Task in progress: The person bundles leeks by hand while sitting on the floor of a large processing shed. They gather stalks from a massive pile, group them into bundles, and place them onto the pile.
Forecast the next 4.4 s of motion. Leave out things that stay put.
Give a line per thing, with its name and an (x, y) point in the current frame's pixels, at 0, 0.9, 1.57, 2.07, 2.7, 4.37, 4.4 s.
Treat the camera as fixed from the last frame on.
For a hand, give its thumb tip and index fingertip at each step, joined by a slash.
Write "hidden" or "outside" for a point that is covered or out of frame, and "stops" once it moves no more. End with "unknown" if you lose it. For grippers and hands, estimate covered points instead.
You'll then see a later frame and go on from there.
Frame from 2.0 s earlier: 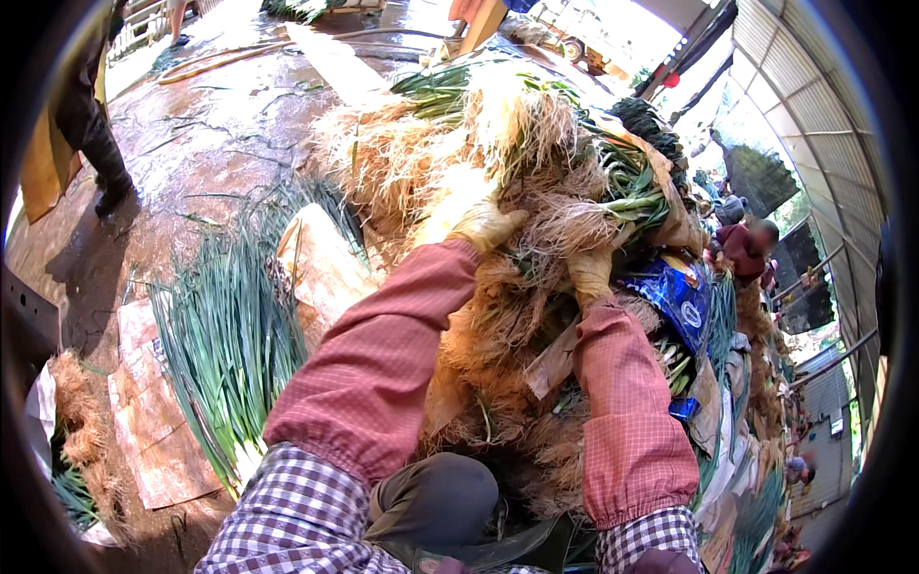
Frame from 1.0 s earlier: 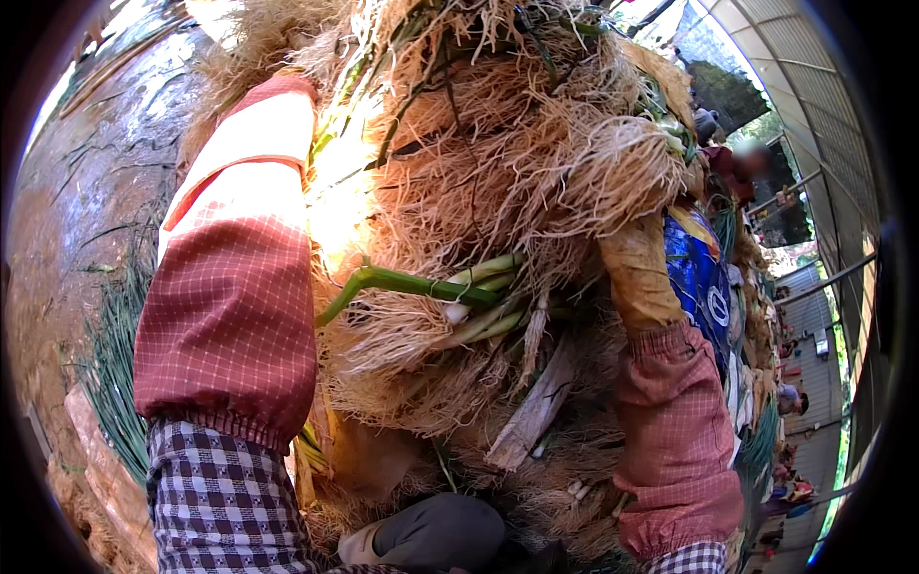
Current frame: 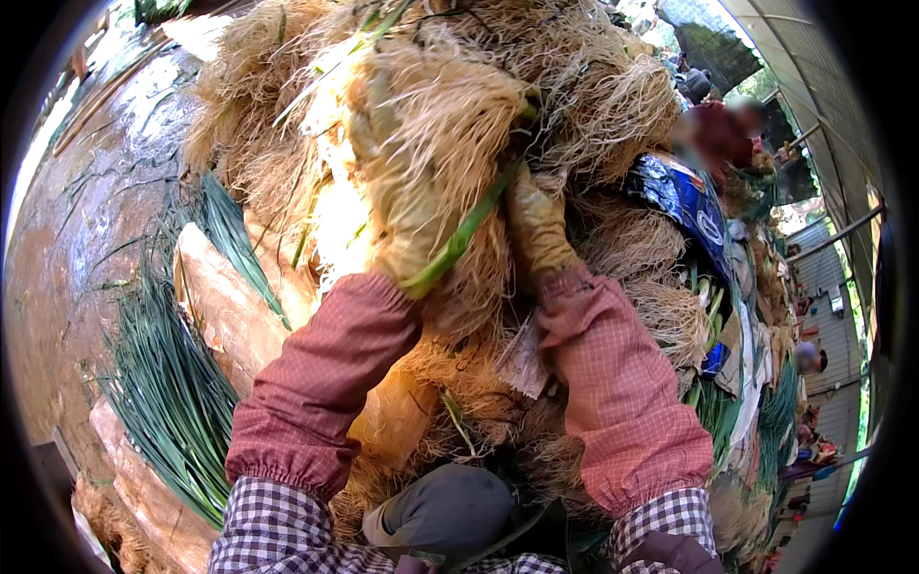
bunch of leeks with tangled roots: (431, 158) (526, 131) stops
left hand: (450, 199)/(419, 157) (359, 178)/(346, 153) (570, 435)/(604, 439) (608, 412)/(640, 403) (591, 456)/(600, 438) (703, 481)/(712, 451) (709, 451)/(715, 415)
right hand: (497, 171)/(508, 157) (703, 294)/(725, 281) (574, 465)/(606, 453) (600, 448)/(638, 425) (540, 540)/(538, 540) (675, 467)/(700, 450) (682, 465)/(704, 450)

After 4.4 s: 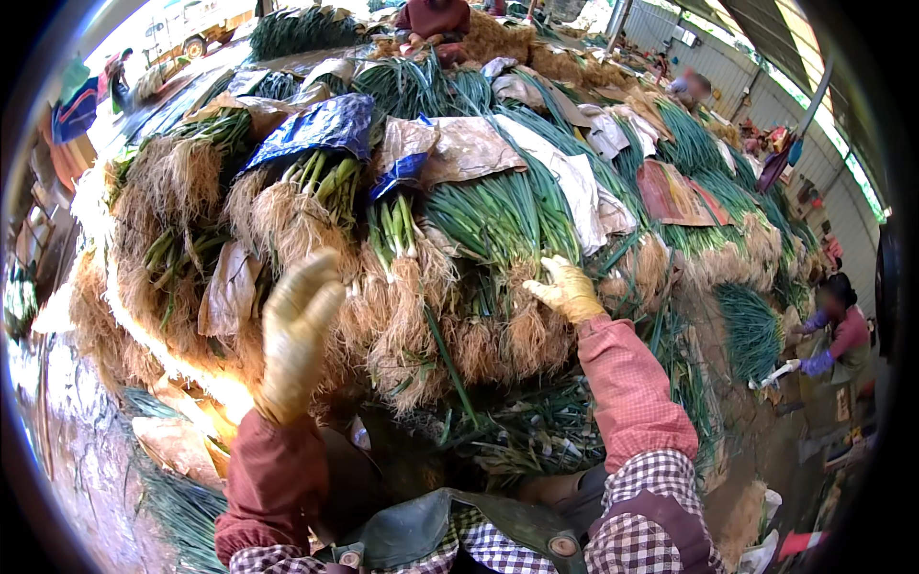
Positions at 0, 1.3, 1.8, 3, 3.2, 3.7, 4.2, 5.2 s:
blue and tan woven sack: (319, 129) (396, 120) (526, 152) (377, 220) (358, 228) stops
handful of untrimmed leeks: hidden hidden hidden (484, 159) (467, 152) (441, 195) stops
left hand: (340, 288)/(329, 257) (427, 172)/(417, 177) (528, 232)/(501, 215) (354, 291)/(361, 314) (340, 308)/(340, 337) (442, 338)/(448, 368) (491, 346)/(492, 370) (162, 209)/(153, 188)
right hand: (524, 286)/(544, 251) (577, 100)/(571, 100) (657, 260)/(654, 254) (550, 196)/(547, 185) (511, 174)/(513, 148) (479, 374)/(468, 347) (500, 250)/(506, 242) (513, 288)/(526, 276)

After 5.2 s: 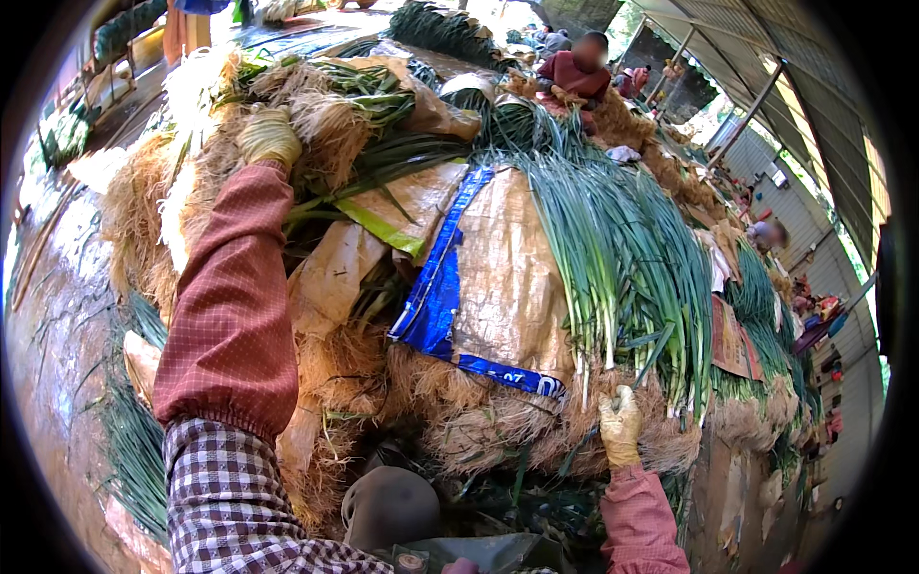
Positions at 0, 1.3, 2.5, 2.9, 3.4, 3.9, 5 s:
bunch of leeks with tangled roots: (280, 172) (374, 235) stops
left hand: (285, 141)/(283, 111) (394, 319)/(398, 277) (531, 423)/(542, 406) (526, 420)/(534, 405) (520, 416)/(524, 400) (635, 432)/(664, 400) (591, 454)/(597, 445)
right hand: (600, 396)/(613, 388) (604, 473)/(607, 456) (560, 556)/(562, 560) (557, 562)/(558, 566) (553, 570)/(555, 573) (714, 430)/(708, 428) outside

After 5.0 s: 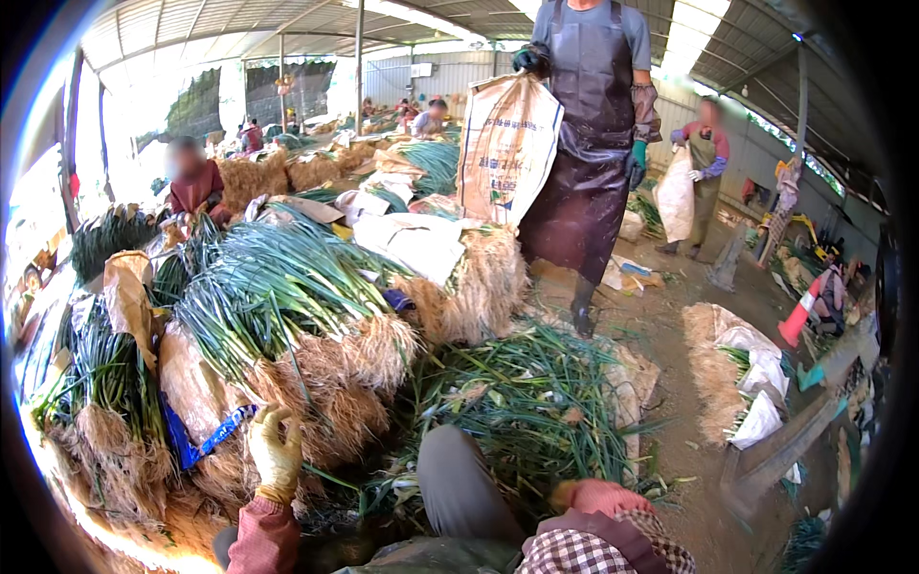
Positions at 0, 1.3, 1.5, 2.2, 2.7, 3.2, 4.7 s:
bundle of peeled leeks: hidden (259, 409) (269, 407) (270, 435) (277, 404) (262, 410) (219, 420)
left hand: (293, 423)/(288, 415) (296, 445)/(299, 443) (300, 449)/(307, 451) (306, 471)/(314, 477) (324, 460)/(312, 465) (304, 453)/(306, 456) (253, 448)/(261, 460)
right hand: (538, 479)/(540, 476) (272, 405)/(278, 402) (278, 403)/(279, 412) (318, 461)/(325, 461) (283, 412)/(295, 414) (375, 342)/(370, 341) (281, 361)/(286, 355)

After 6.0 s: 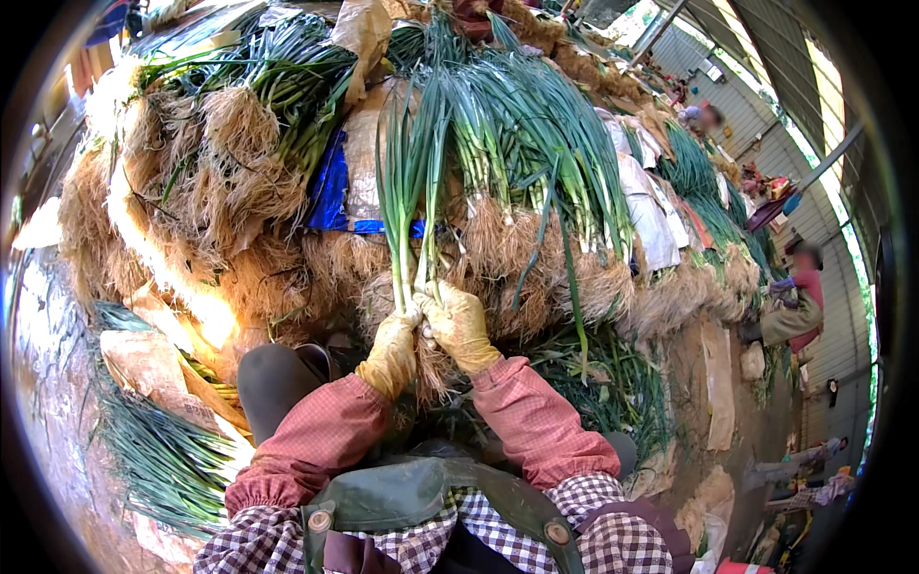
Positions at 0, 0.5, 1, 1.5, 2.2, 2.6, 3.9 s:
bundle of peeled leeks: (412, 237) (398, 224) (437, 250) (419, 220) (430, 133) (413, 208) (430, 255)
small thin leek: hidden hidden (481, 150) (761, 314) hidden hidden hidden
left hand: (420, 302)/(429, 303) (421, 287)/(422, 285) (449, 312)/(456, 330) (391, 255)/(418, 271) (457, 186)/(455, 193) (448, 269)/(447, 278) (456, 319)/(452, 318)
right hand: (421, 299)/(418, 289) (558, 401)/(560, 405) (481, 165)/(483, 171) (746, 326)/(739, 323) (571, 382)/(576, 375) (482, 202)/(495, 199) (475, 246)/(455, 253)

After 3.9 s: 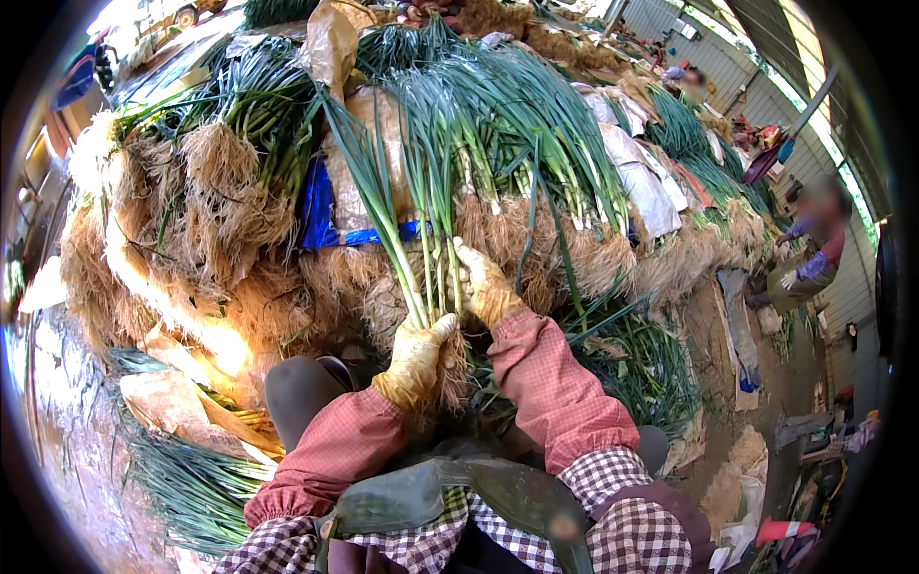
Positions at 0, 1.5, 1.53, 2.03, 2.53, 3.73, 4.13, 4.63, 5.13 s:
bundle of peeled leeks: (419, 258) (415, 242) (417, 239) (397, 249) (429, 253) (441, 259) (412, 249) (434, 252) (430, 247)
left hand: (454, 318)/(450, 317) (451, 312)/(449, 301) (453, 312)/(451, 304) (445, 309)/(443, 303) (453, 313)/(451, 314) (459, 324)/(470, 326) (433, 306)/(443, 309) (452, 318)/(459, 321) (449, 305)/(458, 302)
right hand: (464, 242)/(445, 252) (450, 261)/(451, 268) (456, 245)/(461, 249) (445, 268)/(453, 280) (472, 272)/(456, 282) (478, 256)/(462, 270) (454, 323)/(461, 332) (481, 242)/(464, 244) (503, 387)/(514, 386)

